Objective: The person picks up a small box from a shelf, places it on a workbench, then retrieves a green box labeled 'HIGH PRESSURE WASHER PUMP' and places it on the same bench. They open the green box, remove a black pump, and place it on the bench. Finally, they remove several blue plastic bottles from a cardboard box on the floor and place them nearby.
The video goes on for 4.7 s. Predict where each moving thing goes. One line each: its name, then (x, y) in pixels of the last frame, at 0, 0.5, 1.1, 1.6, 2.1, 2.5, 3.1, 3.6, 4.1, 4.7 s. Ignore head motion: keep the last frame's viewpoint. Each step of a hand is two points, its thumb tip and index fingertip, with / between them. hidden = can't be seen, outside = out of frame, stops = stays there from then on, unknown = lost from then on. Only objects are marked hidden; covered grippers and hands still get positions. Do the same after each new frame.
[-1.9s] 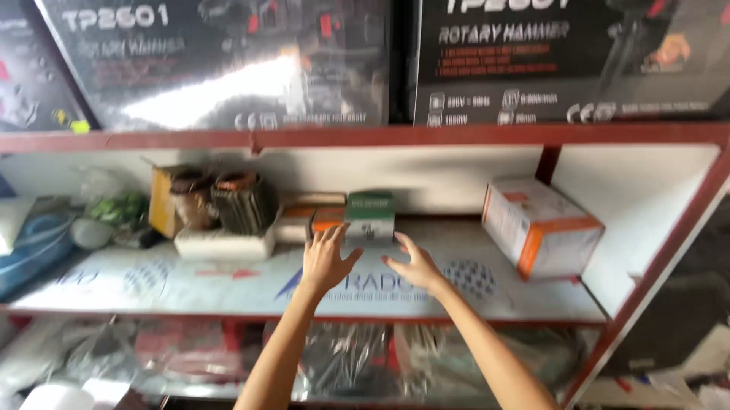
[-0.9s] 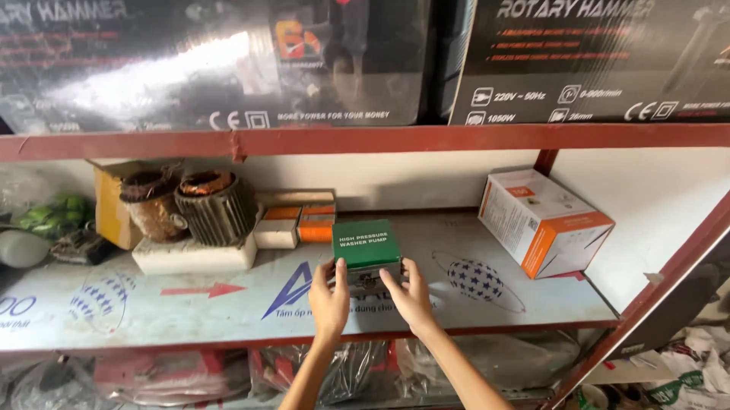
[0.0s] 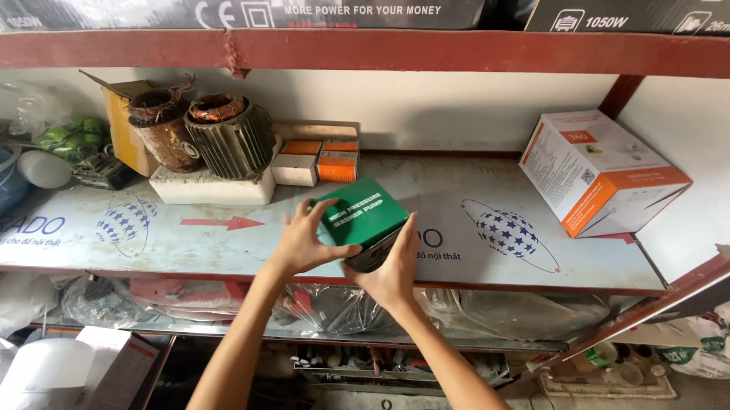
green washer pump box: (362, 222) (365, 230) (354, 240) (347, 229) (352, 235) (354, 235) (351, 234) (353, 233) (348, 234) (343, 231)
black pump: hidden hidden hidden (355, 227) (355, 227) (355, 227) (355, 227) (363, 224) (346, 224) (321, 183)
left hand: (357, 253)/(336, 199) (333, 204)/(326, 192) (346, 244)/(345, 224) (335, 224)/(318, 221) (342, 234)/(328, 183) (343, 258)/(330, 213) (325, 220)/(299, 233) (374, 236)/(362, 201) (361, 226)/(337, 203) (313, 186)/(298, 171)
right hand: (343, 265)/(417, 215) (341, 266)/(412, 218) (365, 238)/(378, 213) (389, 213)/(393, 224) (396, 214)/(398, 229) (392, 220)/(393, 223) (391, 220)/(395, 216) (382, 228)/(391, 212) (352, 273)/(384, 220) (359, 238)/(380, 198)

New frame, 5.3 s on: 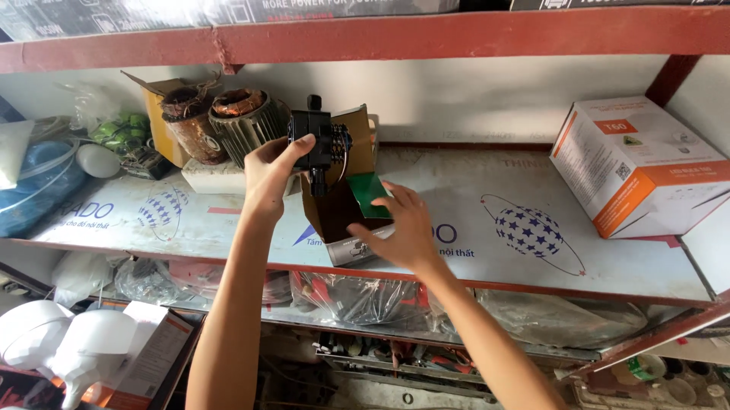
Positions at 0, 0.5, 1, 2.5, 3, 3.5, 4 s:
green washer pump box: (348, 213) (341, 216) (352, 214) (348, 212) (339, 218) (335, 226) (344, 231)
black pump: (315, 142) (307, 138) (303, 136) (270, 192) (284, 190) (303, 185) (319, 195)
left hand: (306, 141)/(306, 144) (292, 137)/(304, 142) (290, 138)/(301, 142) (260, 198)/(257, 176) (275, 202)/(266, 175) (315, 199)/(280, 159) (321, 191)/(297, 172)
right hand: (353, 230)/(374, 201) (316, 239)/(356, 200) (324, 214)/(333, 190) (355, 206)/(361, 165) (365, 235)/(347, 192) (357, 220)/(348, 206) (360, 176)/(352, 178)

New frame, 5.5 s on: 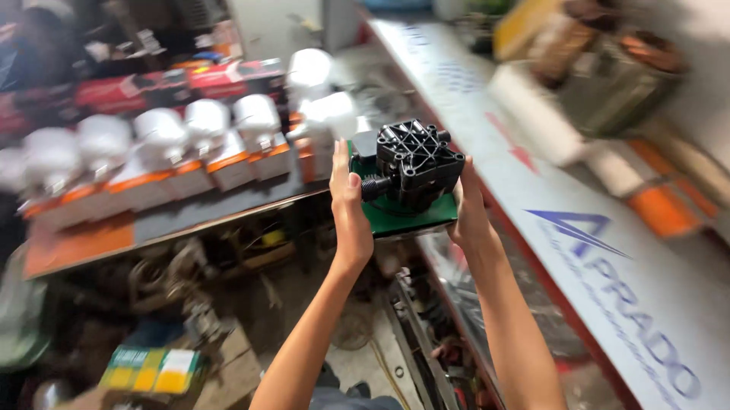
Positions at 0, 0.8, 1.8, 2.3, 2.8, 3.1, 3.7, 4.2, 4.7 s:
green washer pump box: (405, 205) (158, 288) (100, 251) (89, 252) (83, 252) (65, 252) stops
black pump: (413, 165) (141, 265) (75, 235) (62, 234) (53, 232) (35, 237) stops
left hand: (352, 175)/(343, 141) (85, 301)/(76, 277) (49, 268)/(44, 256) (42, 263)/(40, 253) (30, 261)/(38, 259) (18, 268)/(11, 269) outside outside outside
right hand: (470, 160)/(427, 151) (197, 249)/(187, 241) (99, 219)/(115, 220) (84, 219)/(101, 217) (89, 224)/(110, 218) (94, 238)/(109, 224) outside outside outside

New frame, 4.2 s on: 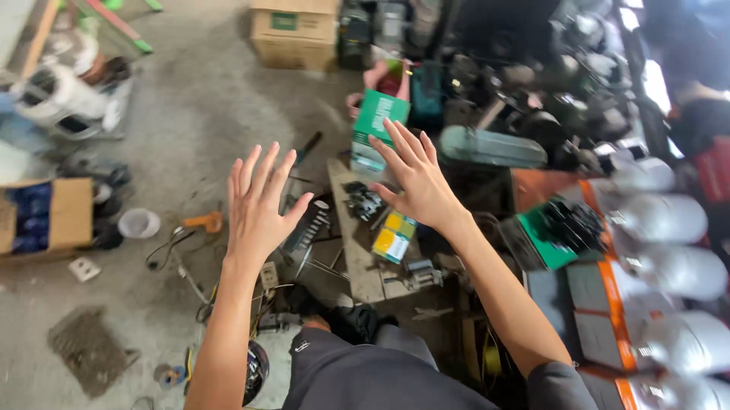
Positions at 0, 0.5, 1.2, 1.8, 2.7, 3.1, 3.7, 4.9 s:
left hand: (308, 195)/(292, 152) (203, 178)/(164, 136) (93, 119)/(36, 76) (46, 37)/outside outside outside outside (70, 109)/(49, 104)
right hand: (375, 190)/(372, 138) (250, 159)/(220, 104) (150, 96)/(118, 47) outside outside outside (4, 1)/outside (83, 104)/(65, 99)

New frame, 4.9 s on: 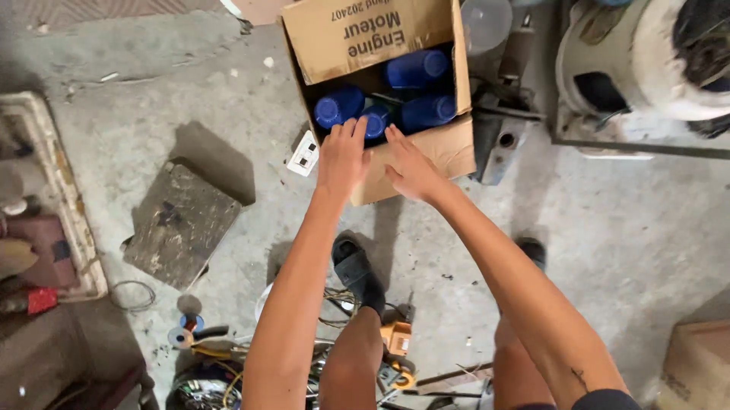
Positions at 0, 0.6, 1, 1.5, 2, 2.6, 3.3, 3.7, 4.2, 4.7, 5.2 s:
blue plastic bottle: (375, 118) (363, 132) (363, 146) (542, 272) (543, 265) (530, 264) (619, 273) stops
blue plastic bottle: (339, 106) (339, 106) (339, 106) (339, 106) (339, 106) (339, 106) (339, 106) (339, 106) (339, 106) (298, 156) (285, 211)
left hand: (368, 156)/(365, 120) (357, 157)/(349, 129) (355, 171)/(344, 139) (507, 288)/(528, 265) (513, 273)/(528, 257) (506, 271)/(528, 250) (503, 300)/(551, 282) (382, 253)/(406, 222) (295, 178)/(282, 140) (302, 174)/(291, 145) (301, 210)/(288, 175)
right hand: (388, 169)/(389, 128) (380, 191)/(380, 147) (390, 211)/(401, 161) (523, 309)/(545, 265) (508, 300)/(531, 269) (503, 293)/(524, 265) (498, 315)/(531, 281) (382, 275)/(388, 229) (315, 199)/(308, 159) (313, 173)/(298, 142) (313, 205)/(306, 163)

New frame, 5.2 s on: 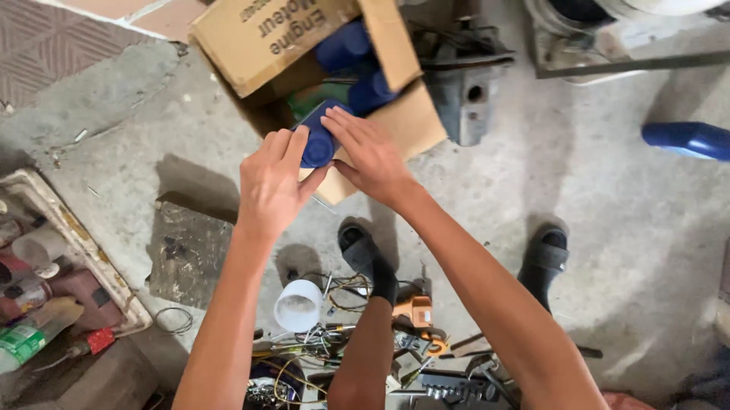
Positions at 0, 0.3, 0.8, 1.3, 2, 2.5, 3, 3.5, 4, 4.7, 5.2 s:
blue plastic bottle: (321, 134) (449, 216) (693, 298) (661, 235) (654, 220) (727, 224) stops
blue plastic bottle: (343, 47) (343, 47) (343, 47) (343, 47) (343, 47) (343, 47) (343, 47) (343, 47) (319, 99) hidden hidden
left hand: (327, 167)/(307, 127) (404, 229)/(412, 184) (594, 293)/(620, 263) (593, 242)/(610, 222) (601, 235)/(626, 209) (589, 256)/(631, 218) (408, 205)/(411, 171) (340, 132)/(334, 85) (337, 143)/(327, 114) (338, 290)/(327, 238) (661, 384)/(711, 350)
right hand: (337, 166)/(323, 116) (400, 218)/(405, 159) (602, 296)/(633, 252) (608, 271)/(634, 233) (608, 260)/(639, 226) (605, 277)/(642, 232) (433, 239)/(432, 205) (359, 157)/(355, 131) (368, 159)/(357, 109) (344, 278)/(333, 193) (673, 394)/outside

